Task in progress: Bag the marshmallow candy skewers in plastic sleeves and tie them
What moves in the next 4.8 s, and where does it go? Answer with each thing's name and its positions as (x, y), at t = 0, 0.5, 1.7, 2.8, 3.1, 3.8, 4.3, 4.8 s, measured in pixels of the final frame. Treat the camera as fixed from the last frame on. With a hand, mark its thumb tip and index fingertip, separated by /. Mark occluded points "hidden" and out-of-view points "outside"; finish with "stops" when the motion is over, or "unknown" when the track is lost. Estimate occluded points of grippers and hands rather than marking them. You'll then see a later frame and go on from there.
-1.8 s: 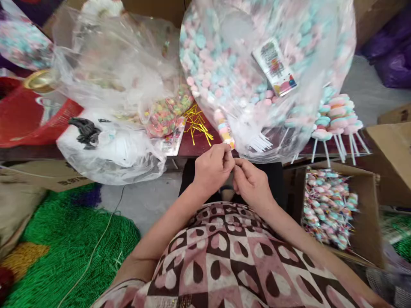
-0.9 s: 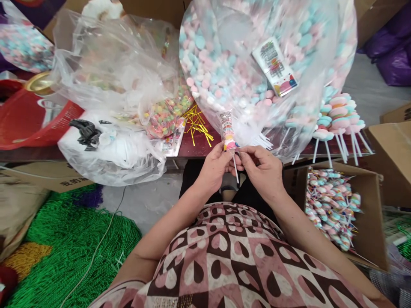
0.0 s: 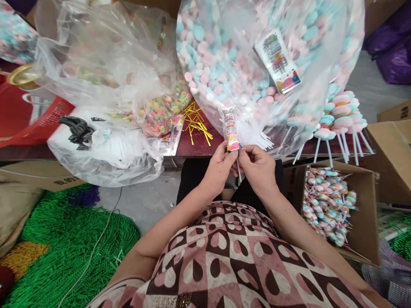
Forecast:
marshmallow skewer in printed sleeve: (231, 132) (240, 140) (237, 139) (247, 141) (234, 136) (243, 137) (232, 142) (222, 139)
left hand: (240, 150)/(236, 141) (237, 149)/(237, 144) (235, 154)/(234, 150) (236, 159)/(233, 157) (237, 160)/(236, 163) (241, 165)/(238, 165) (234, 152)/(241, 153) (236, 154)/(238, 164)
right hand: (238, 150)/(238, 153) (238, 161)/(234, 165) (241, 159)/(234, 155) (230, 173)/(230, 181) (241, 164)/(238, 171) (240, 168)/(236, 164) (238, 171)/(234, 172) (236, 173)/(229, 174)

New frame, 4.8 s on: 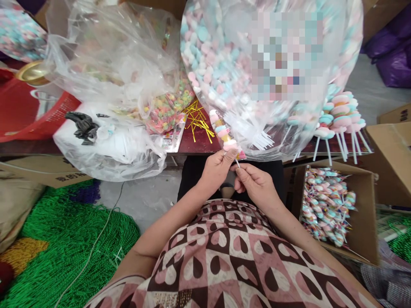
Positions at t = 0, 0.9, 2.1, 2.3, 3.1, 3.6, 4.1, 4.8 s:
marshmallow skewer in printed sleeve: (223, 135) (221, 137) (265, 136) (266, 133) (176, 118) (176, 117) (197, 118) (200, 118)
gold twist tie: hidden hidden hidden hidden (204, 127) (208, 129) (191, 132) (199, 138)
left hand: (237, 150)/(239, 160) (243, 144)/(242, 136) (255, 155)/(252, 162) (252, 153)/(251, 167) (182, 132)/(189, 140) (181, 130)/(189, 138) (200, 130)/(202, 140) (199, 132)/(204, 142)
right hand: (237, 169)/(229, 170) (240, 168)/(233, 170) (252, 146)/(252, 137) (254, 144)/(253, 134) (211, 128)/(212, 131) (211, 126)/(214, 129) (201, 130)/(201, 130) (205, 143)/(203, 140)

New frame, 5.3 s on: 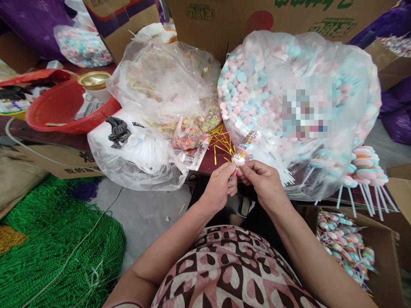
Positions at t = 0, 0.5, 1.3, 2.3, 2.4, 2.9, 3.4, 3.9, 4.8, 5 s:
marshmallow skewer in printed sleeve: (245, 149) (257, 154) (246, 145) (243, 143) (239, 166) (324, 237) (387, 270) hidden hidden hidden
gold twist tie: (235, 164) (243, 170) (243, 160) (244, 166) hidden hidden hidden hidden hidden hidden
left hand: (237, 162)/(237, 174) (245, 170)/(246, 182) (245, 158)/(249, 154) (241, 150)/(251, 157) (260, 173)/(263, 164) (278, 196)/(306, 190) unknown
right hand: (238, 165)/(239, 172) (246, 170)/(241, 169) (248, 165)/(243, 171) (253, 167)/(247, 173) (262, 165)/(257, 171) (335, 205)/(318, 207) (405, 268)/(403, 271) (397, 215)/(392, 205) (287, 205)/(283, 196) (284, 204)/(279, 197)

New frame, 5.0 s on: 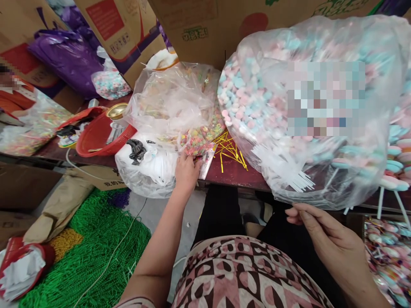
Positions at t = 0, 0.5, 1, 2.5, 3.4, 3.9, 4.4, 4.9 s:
clear printed plastic sleeve: hidden hidden (199, 164) (287, 197) (294, 204) (266, 188) (269, 179) (299, 195)
left hand: (201, 161)/(195, 158) (195, 159)/(195, 160) (198, 161)/(199, 164) (272, 187)/(266, 196) (283, 190)/(275, 199) (249, 176)/(245, 190) (258, 168)/(256, 183) (283, 185)/(277, 194)
right hand: (299, 214)/(293, 205) (288, 217)/(280, 207) (280, 214)/(273, 206) (301, 190)/(297, 200) (311, 198)/(303, 200) (293, 184)/(280, 180) unknown

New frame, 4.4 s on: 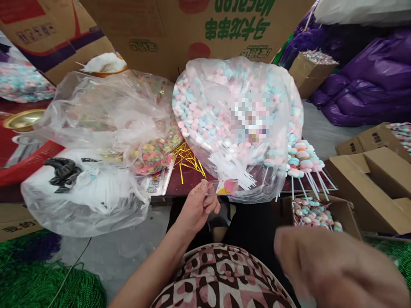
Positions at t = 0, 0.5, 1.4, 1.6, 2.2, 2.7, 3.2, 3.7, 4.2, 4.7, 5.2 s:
clear printed plastic sleeve: (220, 187) (244, 196) (224, 181) (226, 182) (226, 184) (236, 197) (227, 183) (229, 188) (225, 181) (227, 182) (219, 174)
pastel marshmallow skewer: hidden hidden (315, 156) (322, 157) (266, 195) (257, 206) (241, 192) (233, 192) (226, 182) (227, 182) (219, 174)
left hand: (209, 178)/(211, 192) (231, 190)/(229, 198) (221, 175)/(217, 188) (219, 175)/(216, 188) (214, 175)/(212, 187) (225, 181)/(220, 194) (198, 166)/(222, 158) (232, 177)/(234, 180) (230, 177)/(233, 177) (230, 181)/(238, 174) (235, 194)/(234, 205)

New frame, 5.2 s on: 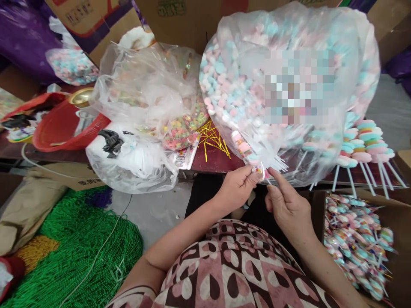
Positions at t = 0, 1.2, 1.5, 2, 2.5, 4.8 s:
clear printed plastic sleeve: (247, 151) (249, 161) (241, 155) (178, 144) (180, 144) (203, 140)
pastel marshmallow skewer: (247, 151) (248, 164) (238, 157) (179, 146) (181, 147) (203, 143)
gold twist tie: hidden hidden hidden (215, 139) (220, 143) (206, 160)
left hand: (263, 172)/(260, 184) (249, 187)/(249, 202) (232, 171)/(229, 175) (183, 156)/(190, 165) (185, 155)/(193, 163) (202, 150)/(208, 164)
right hand: (268, 186)/(264, 170) (246, 167)/(236, 157) (225, 159)/(230, 152) (217, 145)/(218, 147) (217, 137)/(218, 137) (209, 160)/(211, 163)

